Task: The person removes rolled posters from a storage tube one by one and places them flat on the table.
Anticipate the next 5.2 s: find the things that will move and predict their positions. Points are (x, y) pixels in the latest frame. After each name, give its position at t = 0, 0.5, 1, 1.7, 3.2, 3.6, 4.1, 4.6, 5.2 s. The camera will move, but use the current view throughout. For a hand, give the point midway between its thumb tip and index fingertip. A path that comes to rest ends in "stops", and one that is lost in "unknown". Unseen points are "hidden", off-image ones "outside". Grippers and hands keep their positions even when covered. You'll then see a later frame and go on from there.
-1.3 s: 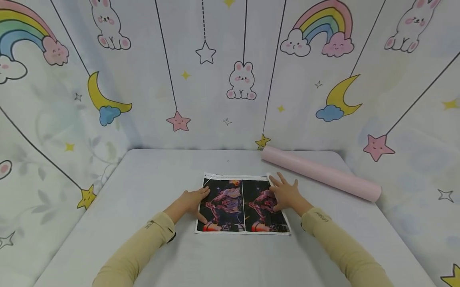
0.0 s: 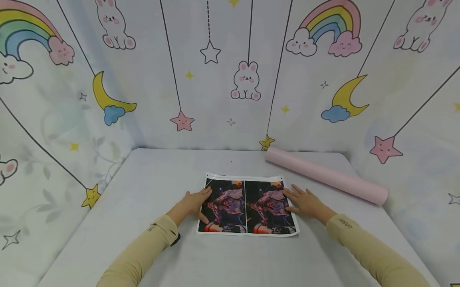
printed poster with two dark pictures: (246, 206) (246, 206) (246, 206) (243, 198) (245, 196) (245, 200) stops
left hand: (211, 207) (211, 207) (211, 207) (207, 206) (229, 215) (229, 217) (226, 223) stops

